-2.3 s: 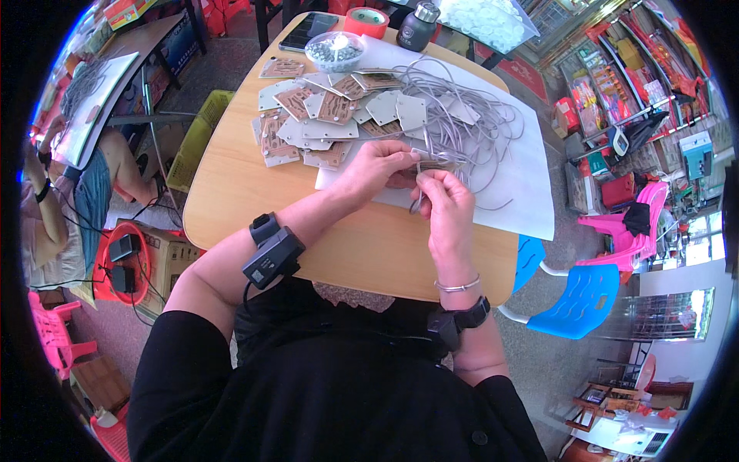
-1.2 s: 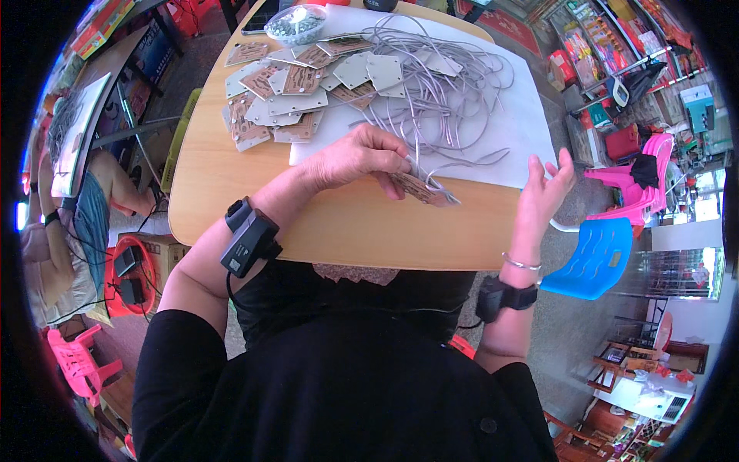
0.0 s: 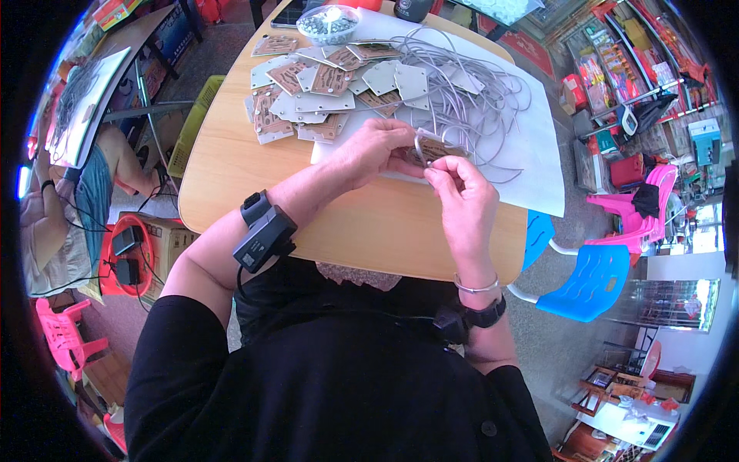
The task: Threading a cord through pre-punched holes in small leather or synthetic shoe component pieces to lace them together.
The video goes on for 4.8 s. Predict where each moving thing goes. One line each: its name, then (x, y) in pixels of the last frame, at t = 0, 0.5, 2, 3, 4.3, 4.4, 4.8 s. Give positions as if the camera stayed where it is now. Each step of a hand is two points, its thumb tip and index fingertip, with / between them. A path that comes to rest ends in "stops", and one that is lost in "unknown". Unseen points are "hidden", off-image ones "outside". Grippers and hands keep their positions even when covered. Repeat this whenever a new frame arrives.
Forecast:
brown perforated shoe piece: (435, 150) (452, 172) (435, 156) (438, 147) (439, 217) (432, 213) (434, 201)
gray cord: (419, 150) (403, 157) (422, 194) (440, 140) (467, 175) (470, 158) (427, 190)
left hand: (415, 133)/(423, 145) (426, 152)/(424, 159) (432, 148)/(430, 158) (418, 148)/(411, 148) (436, 183)/(431, 195) (431, 181)/(424, 196) (427, 170)/(422, 187)
right hand: (432, 171)/(435, 172) (407, 198)/(410, 187) (439, 158)/(447, 163) (433, 155)/(438, 152) (533, 95)/(521, 89) (517, 105)/(516, 101) (433, 197)/(449, 183)

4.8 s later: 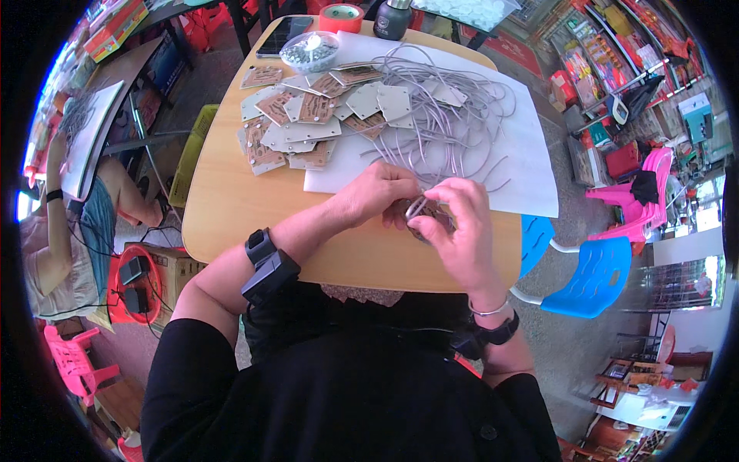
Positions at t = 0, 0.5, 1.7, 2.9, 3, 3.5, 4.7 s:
brown perforated shoe piece: (425, 217) (423, 225) (431, 196) (433, 211) (432, 212) (432, 218) (430, 225)
gray cord: (416, 208) (422, 224) (396, 209) (398, 208) (433, 210) (402, 201) (397, 205)
left hand: (415, 187)/(413, 205) (419, 200)/(418, 210) (407, 179)/(414, 185) (412, 199)/(415, 200) (411, 197)/(413, 199) (414, 194)/(416, 198) (415, 200)/(417, 206)
right hand: (422, 214)/(436, 199) (441, 200)/(433, 189) (409, 264)/(395, 257) (541, 162)/(533, 154) (555, 159)/(546, 148) (453, 201)/(446, 195) (435, 203)/(434, 201)

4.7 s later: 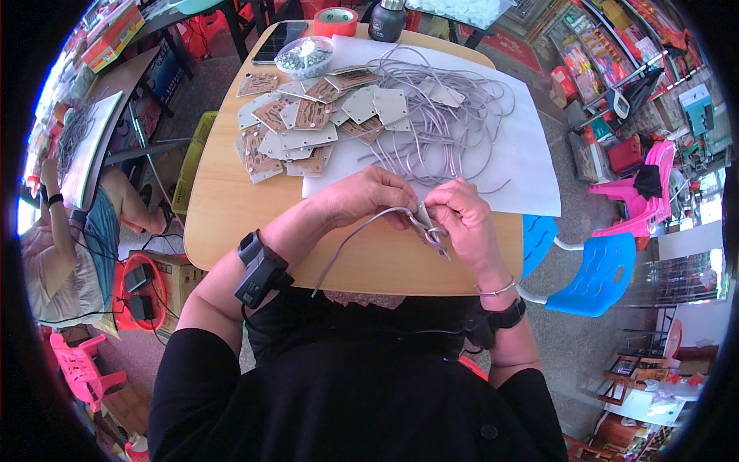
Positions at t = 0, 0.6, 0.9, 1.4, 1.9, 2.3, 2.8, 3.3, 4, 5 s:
brown perforated shoe piece: (428, 229) (428, 233) (427, 233) (426, 235) (426, 234) (424, 232) (440, 232) (461, 217) (423, 228) (415, 235)
gray cord: (395, 209) (393, 212) (392, 212) (390, 214) (393, 213) (395, 209) (410, 217) (422, 204) (384, 214) (393, 225)
left hand: (412, 203)/(415, 209) (410, 208)/(414, 214) (412, 210)/(416, 213) (411, 212)/(415, 216) (415, 211)/(419, 215) (413, 203)/(417, 209) (424, 204)/(424, 211) (424, 189)/(437, 193) (369, 225)/(352, 231) (395, 235)/(392, 226)
right hand: (432, 207)/(431, 204) (430, 212)/(429, 211) (431, 214)/(432, 209) (432, 218)/(430, 212) (431, 211)/(428, 214) (432, 208)/(425, 200) (620, 214)/(606, 178) (472, 227)/(475, 223) (438, 240)/(449, 238) (433, 248)/(447, 247)

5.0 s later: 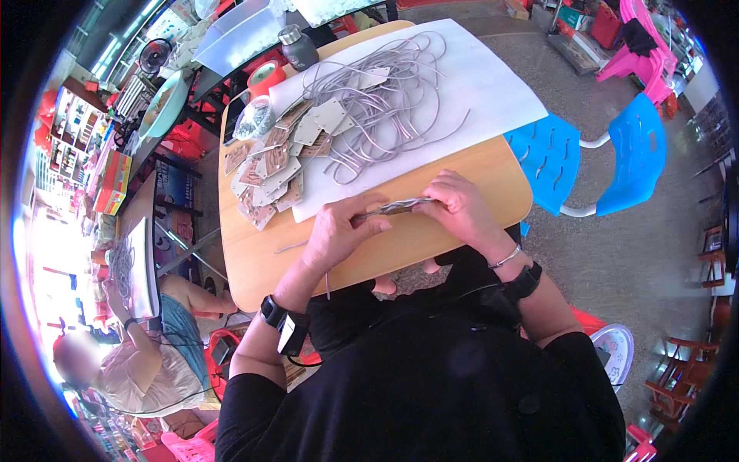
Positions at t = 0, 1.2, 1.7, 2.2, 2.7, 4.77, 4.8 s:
brown perforated shoe piece: (400, 208) (403, 206) (416, 203) (400, 189) (367, 265) (383, 220) (383, 219)
gray cord: (375, 209) (388, 209) (363, 206) (358, 173) (349, 199) (382, 180) (383, 179)
left hand: (382, 217)/(379, 210) (391, 218)/(387, 212) (357, 193)/(367, 194) (387, 184)/(394, 181) (405, 232)/(408, 223) (385, 181)/(388, 181) (384, 180)/(387, 180)
right hand: (421, 211)/(433, 204) (422, 205)/(420, 197) (424, 188)/(418, 185) (420, 185)/(416, 175) (377, 247)/(361, 197) (400, 190)/(402, 184) (399, 188)/(401, 181)

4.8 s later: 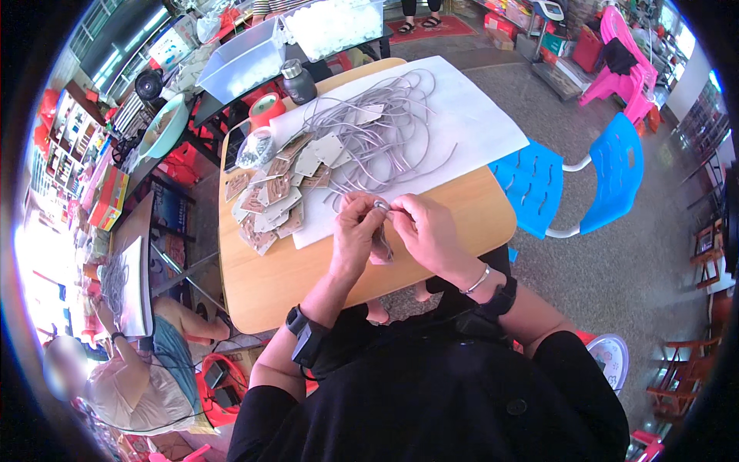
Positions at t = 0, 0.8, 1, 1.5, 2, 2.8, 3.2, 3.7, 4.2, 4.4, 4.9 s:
brown perforated shoe piece: (380, 243) (386, 232) (384, 234) (377, 233) (374, 236) (374, 235) (379, 238) (375, 234) (386, 236) (385, 215) (396, 217)
gray cord: (380, 206) (378, 193) (380, 189) (385, 188) (393, 201) (387, 189) (393, 186) (380, 178) (385, 194) (379, 185) (372, 183)
left hand: (381, 207)/(384, 207) (376, 198)/(384, 193) (374, 192)/(384, 189) (371, 195)/(379, 195) (376, 195)/(384, 204) (375, 193)/(383, 199) (382, 196)/(392, 209) (372, 190)/(384, 196) (381, 196)/(395, 204) (357, 184)/(372, 182) (371, 185)/(384, 180)
right hand: (395, 214)/(397, 208) (389, 198)/(391, 191) (386, 203)/(391, 199) (389, 189)/(394, 189) (395, 188)/(402, 199) (397, 170)/(391, 175) (388, 161)/(397, 158) (377, 162)/(377, 177) (370, 165)/(372, 177) (393, 159)/(394, 166) (401, 205)/(397, 197)

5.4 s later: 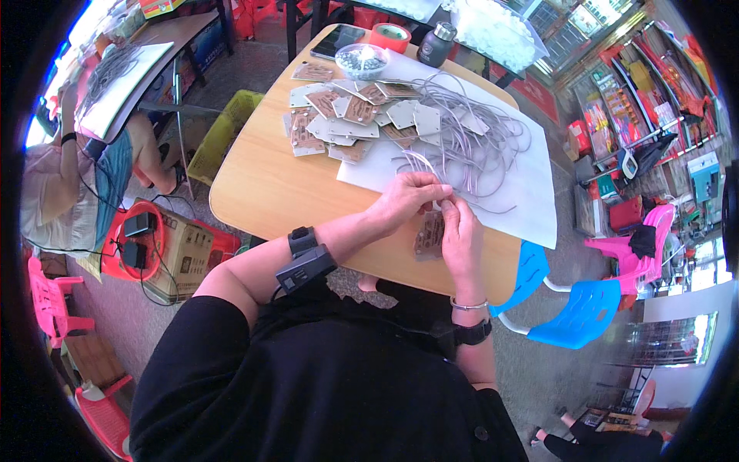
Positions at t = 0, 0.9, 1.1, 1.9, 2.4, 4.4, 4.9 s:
brown perforated shoe piece: (431, 233) (439, 229) (429, 236) (211, 89) hidden hidden hidden
gray cord: (430, 173) (439, 171) (424, 177) (174, 91) hidden hidden hidden
brown perforated shoe piece: hidden hidden hidden hidden hidden (447, 237) (441, 191)
gray cord: hidden hidden hidden hidden hidden (477, 220) (459, 265)
left hand: (447, 190)/(445, 198) (448, 181)/(451, 188) (451, 201)/(443, 207) (204, 110)/(198, 82) (368, 103)/(368, 91) (449, 236)/(451, 233) (443, 177)/(450, 180)
right hand: (447, 200)/(446, 199) (453, 223)/(447, 219) (443, 228)/(437, 225) (445, 232)/(441, 233) (457, 244)/(454, 244) (503, 204)/(506, 211) (519, 309)/(517, 305)

